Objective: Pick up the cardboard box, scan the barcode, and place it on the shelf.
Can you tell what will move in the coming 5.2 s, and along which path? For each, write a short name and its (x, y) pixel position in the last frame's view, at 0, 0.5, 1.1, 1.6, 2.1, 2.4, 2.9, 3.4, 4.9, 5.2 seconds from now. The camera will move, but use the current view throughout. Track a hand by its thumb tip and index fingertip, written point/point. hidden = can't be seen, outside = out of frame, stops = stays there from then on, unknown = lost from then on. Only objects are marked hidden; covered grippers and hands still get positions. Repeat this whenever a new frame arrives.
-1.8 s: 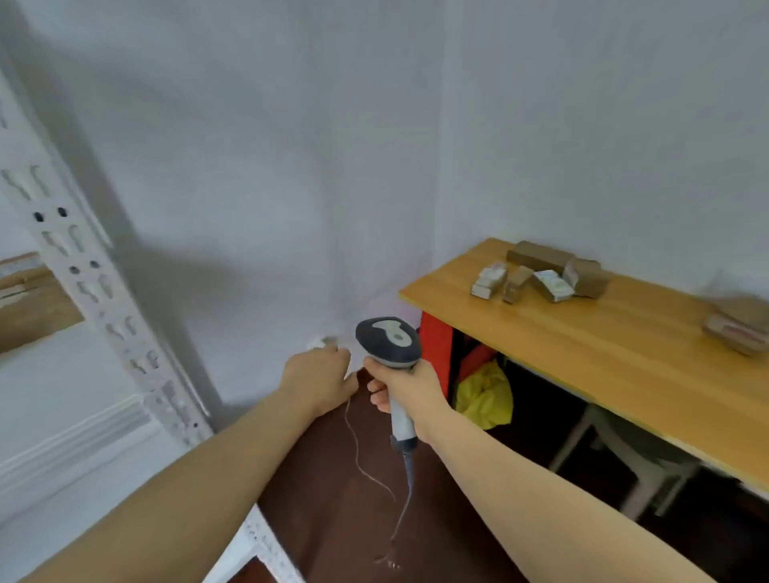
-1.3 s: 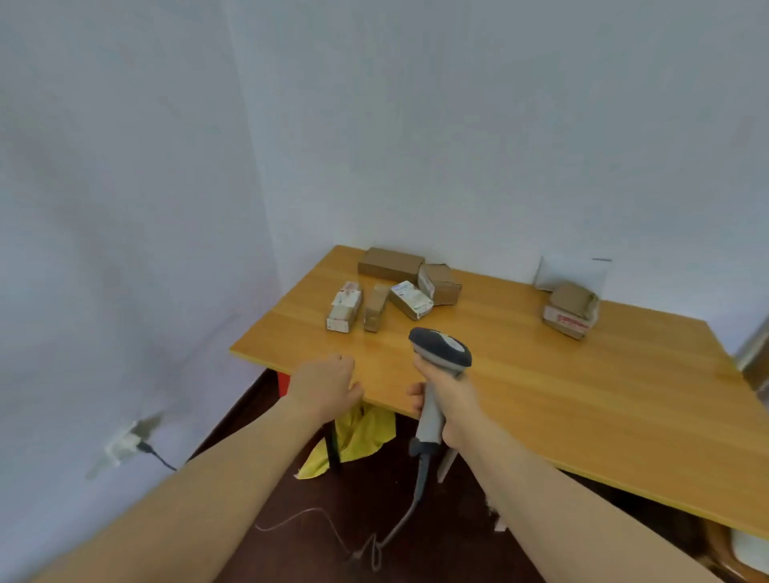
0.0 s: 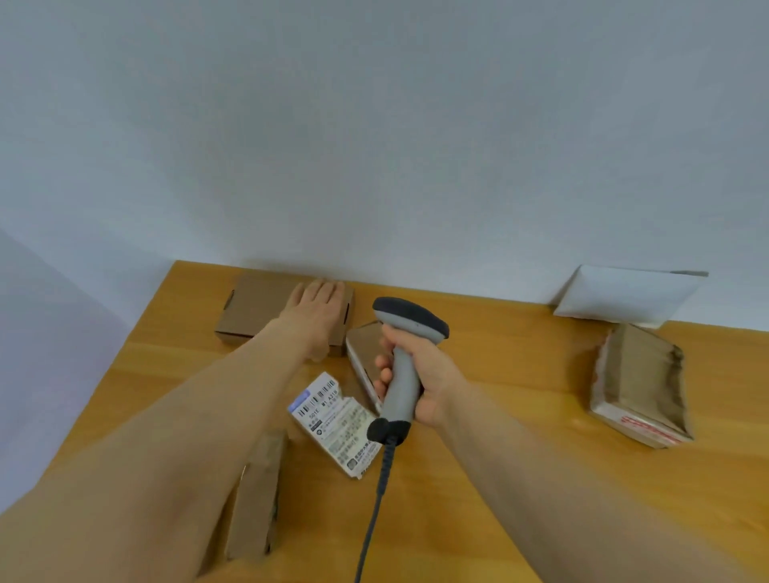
gray and black barcode scanner: (406, 355) (402, 359) (526, 470) outside outside outside outside outside hidden hidden
flat cardboard box with 060 label: (276, 308) (273, 306) (359, 397) (485, 567) outside outside outside outside hidden hidden
left hand: (316, 341)/(338, 277) (319, 349)/(351, 261) (469, 496)/(334, 356) outside outside outside outside outside unknown
right hand: (375, 333)/(376, 346) (371, 338)/(373, 352) (496, 429)/(473, 449) outside/(503, 548) outside outside outside outside unknown

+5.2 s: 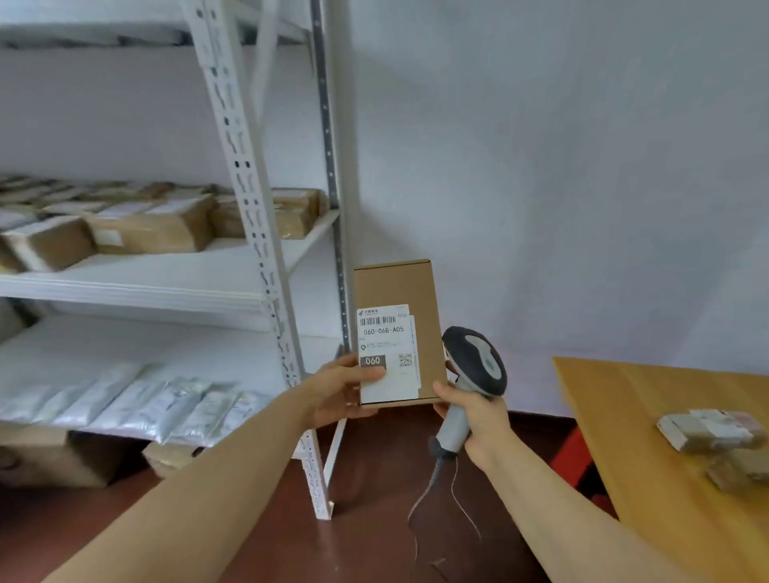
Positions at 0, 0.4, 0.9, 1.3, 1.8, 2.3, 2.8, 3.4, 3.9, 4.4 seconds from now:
gray and black barcode scanner: (466, 387) (265, 349) (213, 314) (223, 313) (235, 310) (235, 307) (234, 308) (234, 308) (230, 308) (233, 336)
flat cardboard box with 060 label: (399, 333) (190, 312) (154, 271) (184, 238) (225, 236) (232, 239) (231, 238) (236, 233) (246, 233) (230, 233)
left hand: (387, 377)/(388, 362) (185, 353)/(197, 343) (148, 290)/(152, 296) (204, 241)/(200, 255) (247, 247)/(251, 258) (239, 252)/(254, 239) (273, 259)/(269, 239) (247, 248)/(260, 244) (249, 251)/(272, 234) (234, 277)/(245, 248)
right hand: (430, 394)/(441, 378) (221, 355)/(249, 348) (196, 291)/(202, 306) (205, 302)/(208, 309) (215, 304)/(218, 309) (218, 301)/(223, 303) (222, 301)/(224, 302) (224, 301)/(227, 302) (222, 299)/(226, 299) (221, 329)/(221, 333)

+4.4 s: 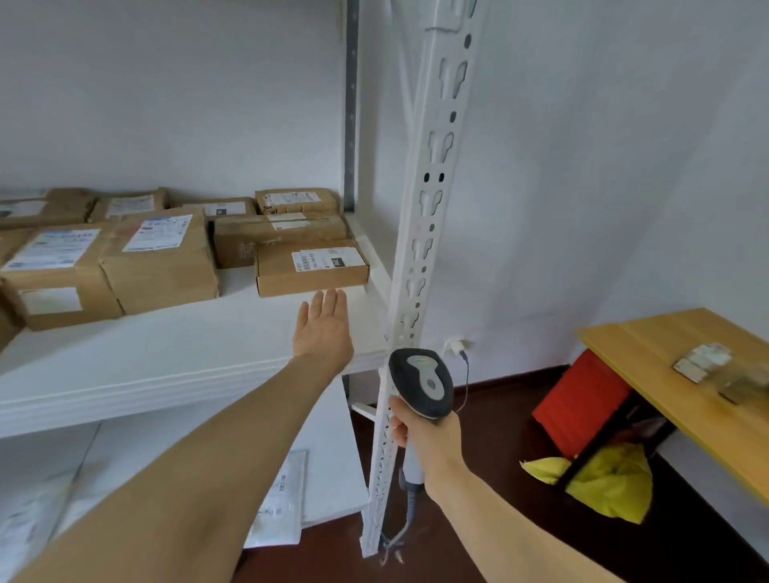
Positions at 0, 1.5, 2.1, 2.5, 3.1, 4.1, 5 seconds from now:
gray and black barcode scanner: (418, 412) outside outside outside outside outside outside
narrow cardboard box with red-printed tape: (702, 362) (702, 362) (702, 362) (705, 360) outside outside outside
left hand: (333, 327)/(336, 284) outside outside/(754, 374) (721, 380)/(683, 347) outside outside outside
right hand: (389, 407)/(394, 412) outside outside outside outside outside outside

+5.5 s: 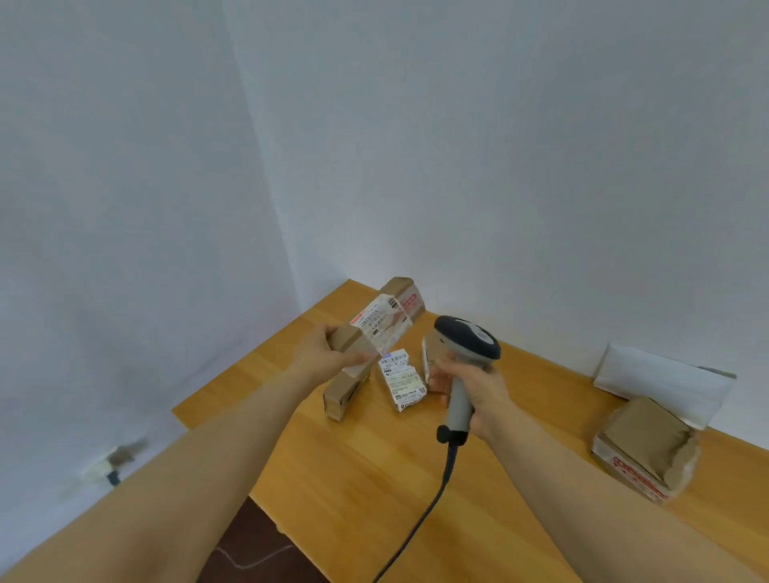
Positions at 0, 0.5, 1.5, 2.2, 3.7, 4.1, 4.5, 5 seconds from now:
gray and black barcode scanner: (464, 367) (249, 501) hidden hidden hidden hidden hidden hidden
narrow cardboard box with red-printed tape: (379, 322) (138, 516) hidden hidden hidden hidden hidden hidden
left hand: (373, 354)/(346, 335) (163, 565)/(131, 552) unknown
right hand: (430, 367)/(441, 362) (204, 538)/(210, 514) unknown

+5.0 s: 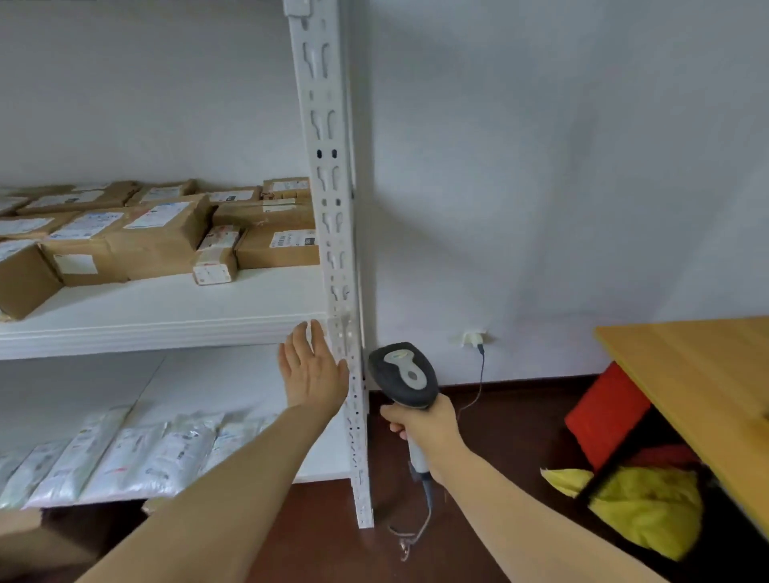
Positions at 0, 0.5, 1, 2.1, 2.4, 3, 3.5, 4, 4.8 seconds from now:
gray and black barcode scanner: (407, 403) outside outside outside outside outside outside outside outside
left hand: (342, 357)/(310, 319) (703, 444)/(677, 385) outside outside outside outside outside outside outside
right hand: (383, 415)/(390, 409) outside outside outside outside outside outside outside outside

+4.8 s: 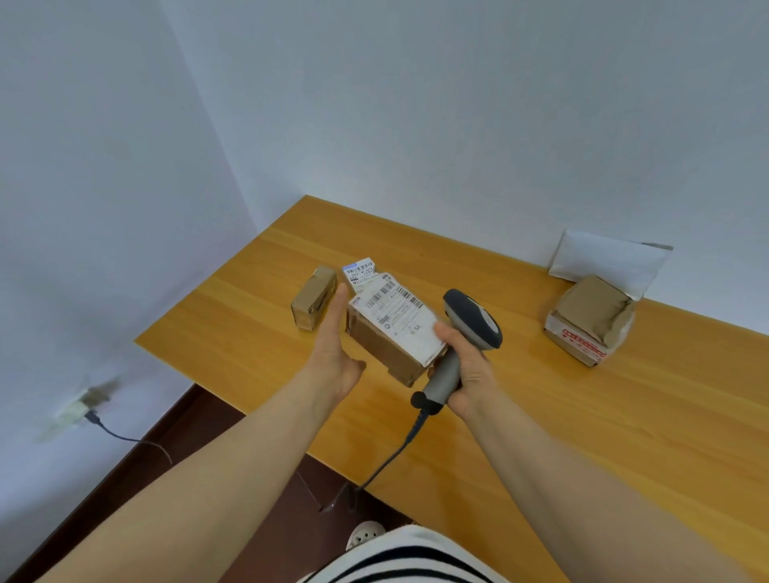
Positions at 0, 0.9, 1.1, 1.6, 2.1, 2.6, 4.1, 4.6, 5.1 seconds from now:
gray and black barcode scanner: (459, 344) (410, 355) (408, 350) (397, 347) (346, 389) outside hidden hidden hidden
small chunky cardboard box with white label: (395, 328) (324, 323) (320, 324) (312, 320) (273, 411) outside hidden hidden hidden
left hand: (357, 294)/(358, 308) (346, 340)/(310, 309) (343, 340)/(304, 309) (335, 335)/(297, 310) (273, 408)/(275, 401) outside unknown
right hand: (425, 331)/(431, 331) (381, 371)/(395, 367) (381, 370)/(394, 363) (368, 362)/(379, 358) (312, 409)/(315, 398) outside unknown

